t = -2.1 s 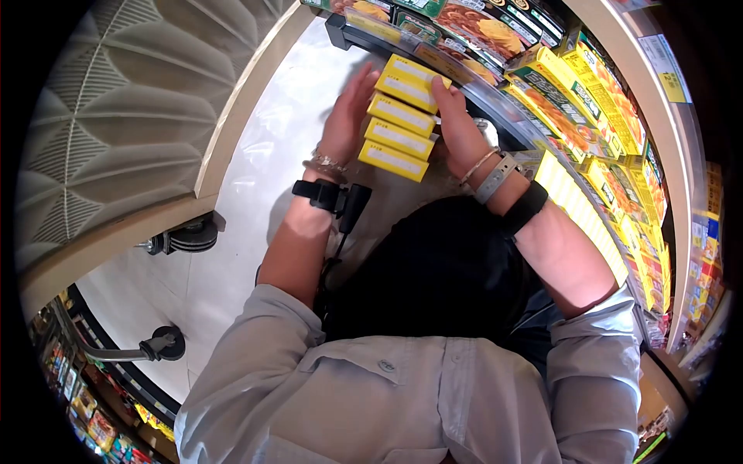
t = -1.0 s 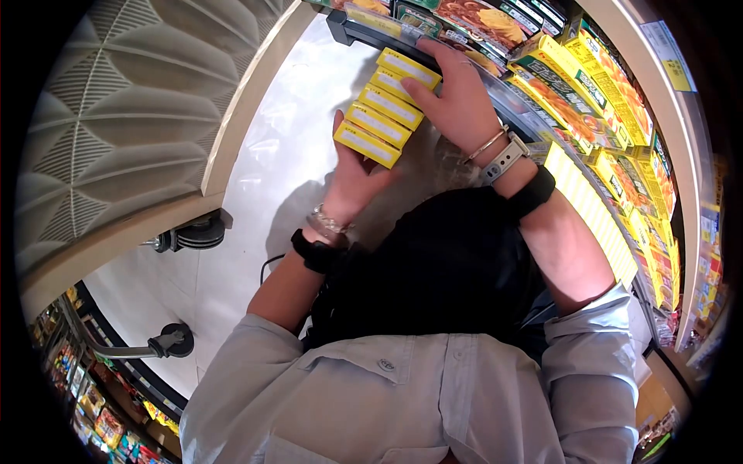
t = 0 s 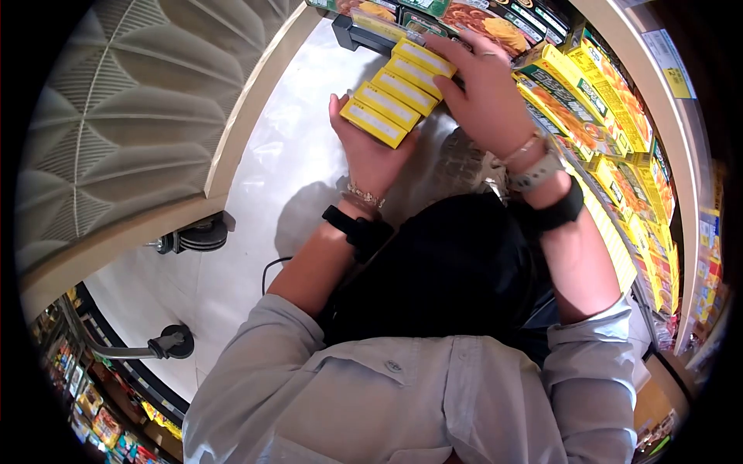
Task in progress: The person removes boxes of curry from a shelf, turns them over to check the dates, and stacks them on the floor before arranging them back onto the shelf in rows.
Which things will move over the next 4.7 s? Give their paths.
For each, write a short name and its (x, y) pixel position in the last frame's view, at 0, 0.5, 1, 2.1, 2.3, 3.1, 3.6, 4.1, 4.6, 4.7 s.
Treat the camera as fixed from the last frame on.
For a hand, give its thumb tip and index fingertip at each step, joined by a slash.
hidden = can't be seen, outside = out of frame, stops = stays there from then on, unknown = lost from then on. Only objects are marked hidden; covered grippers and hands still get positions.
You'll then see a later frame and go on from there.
two yellow curry boxes: (380, 114) (387, 111) (385, 109) (385, 115) (387, 107) (387, 122) (396, 109) (389, 116) stops
three yellow curry boxes: (414, 74) (414, 70) (416, 69) (420, 79) (423, 73) (423, 92) (432, 81) (417, 82) stops
left hand: (413, 131)/(337, 91) (418, 123)/(355, 83) (417, 123)/(334, 85) (418, 132)/(347, 93) (419, 129)/(361, 87) (416, 139)/(334, 92) (424, 130)/(351, 79) (419, 135)/(345, 92) stops
right hand: (445, 70)/(434, 37) (449, 89)/(418, 57) (449, 90)/(415, 57) (607, 229)/(645, 164) (635, 277)/(677, 223) (629, 356)/(669, 318) (592, 288)/(614, 233) (446, 67)/(413, 40) (425, 50)/(409, 37) (429, 53)/(419, 43)

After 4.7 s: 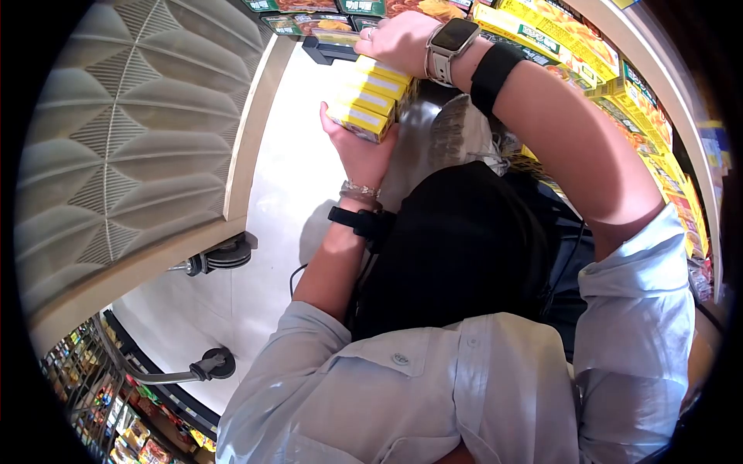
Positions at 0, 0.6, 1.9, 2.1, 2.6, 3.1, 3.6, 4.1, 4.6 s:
two yellow curry boxes: (362, 114) (363, 116) (355, 113) (352, 113) (360, 137) (383, 121) (383, 122) (383, 127) (386, 130)
three yellow curry boxes: (381, 78) (379, 85) (362, 72) (358, 70) (362, 104) (389, 76) (391, 74) (390, 83) (390, 83)
left hand: (397, 123)/(325, 100) (400, 126)/(322, 101) (404, 127)/(382, 102) (400, 126)/(382, 106) (396, 166)/(355, 124) (385, 152)/(372, 115) (389, 151)/(364, 102) (387, 152)/(348, 95) (384, 141)/(359, 85)
right hand: (382, 50)/(373, 43) (393, 60)/(358, 46) (352, 116)/(353, 45) (347, 113)/(350, 50) (379, 148)/(357, 91) (397, 85)/(392, 47) (435, 77)/(427, 42) (590, 158)/(594, 104) (423, 89)/(393, 55)

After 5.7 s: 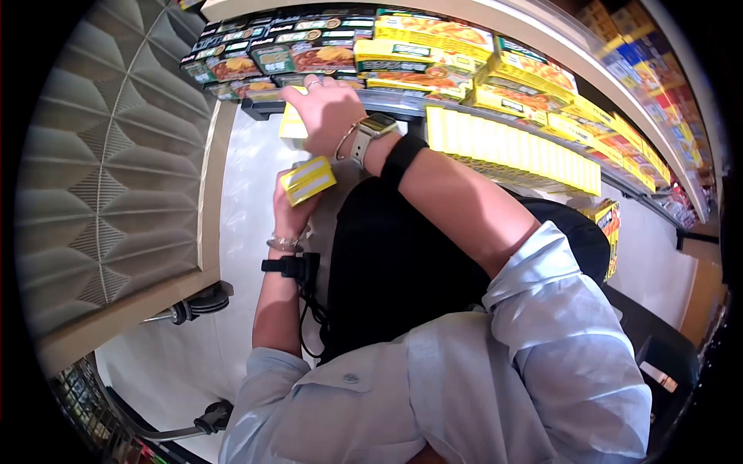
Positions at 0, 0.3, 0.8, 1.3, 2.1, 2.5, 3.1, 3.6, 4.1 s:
two yellow curry boxes: (308, 181) (261, 203) (386, 259) (479, 243) (514, 244) (519, 270) (519, 293) (533, 282) (524, 284)
three yellow curry boxes: (296, 115) (398, 150) (628, 215) (617, 217) (635, 222) (587, 355) (507, 361) (522, 338) (512, 326)
left hand: (322, 189)/(302, 167) (282, 214)/(261, 199) (408, 277)/(360, 224) (477, 253)/(492, 211) (521, 255)/(510, 213) (520, 299)/(515, 263) (515, 318)/(514, 283) (517, 314)/(510, 262) (510, 316)/(504, 264)
right hand: (308, 131)/(289, 95) (409, 175)/(408, 92) (631, 232)/(647, 194) (622, 236)/(632, 202) (641, 245)/(654, 211) (599, 359)/(612, 336) (512, 361)/(509, 341) (513, 345)/(519, 324) (587, 311)/(597, 292)

